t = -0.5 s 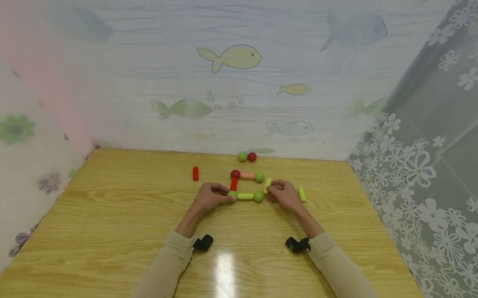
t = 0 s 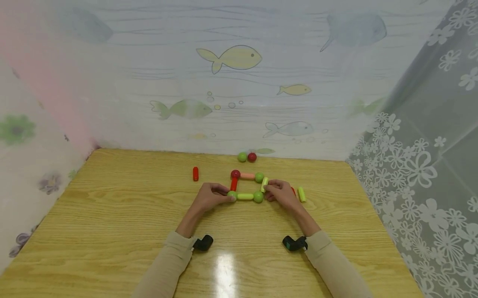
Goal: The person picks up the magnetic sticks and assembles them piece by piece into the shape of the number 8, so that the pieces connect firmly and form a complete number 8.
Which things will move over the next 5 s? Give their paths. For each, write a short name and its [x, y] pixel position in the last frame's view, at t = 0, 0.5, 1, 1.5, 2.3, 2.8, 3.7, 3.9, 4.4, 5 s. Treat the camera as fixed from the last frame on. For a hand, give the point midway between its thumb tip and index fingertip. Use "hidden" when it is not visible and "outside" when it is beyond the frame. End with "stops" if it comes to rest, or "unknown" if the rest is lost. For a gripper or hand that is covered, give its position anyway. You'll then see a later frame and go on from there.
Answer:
yellow-green magnetic stick: [264, 185] [262, 185] [261, 184] [259, 184] [258, 184] [257, 185] [256, 182] stops
left hand: [230, 195] [230, 195] [229, 195] [229, 195] [230, 194] [229, 196] [203, 186] [195, 181] [193, 176] [196, 177]
right hand: [263, 185] [262, 184] [260, 184] [259, 183] [257, 184] [255, 186] [254, 183] stops

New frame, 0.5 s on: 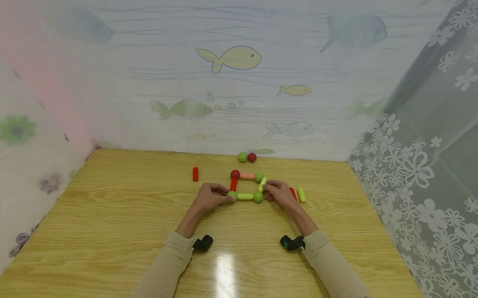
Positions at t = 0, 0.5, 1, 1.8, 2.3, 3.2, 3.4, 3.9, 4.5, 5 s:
red magnetic stick: [196, 174] [196, 174] [196, 174] [196, 174] [196, 174] [196, 174] [196, 174] [195, 174] [201, 174] [209, 180]
left hand: [230, 196] [229, 195] [229, 195] [230, 194] [229, 196] [203, 186] [195, 181] [193, 176] [196, 177] [201, 176]
right hand: [262, 185] [260, 184] [259, 183] [257, 184] [255, 186] [254, 183] stops

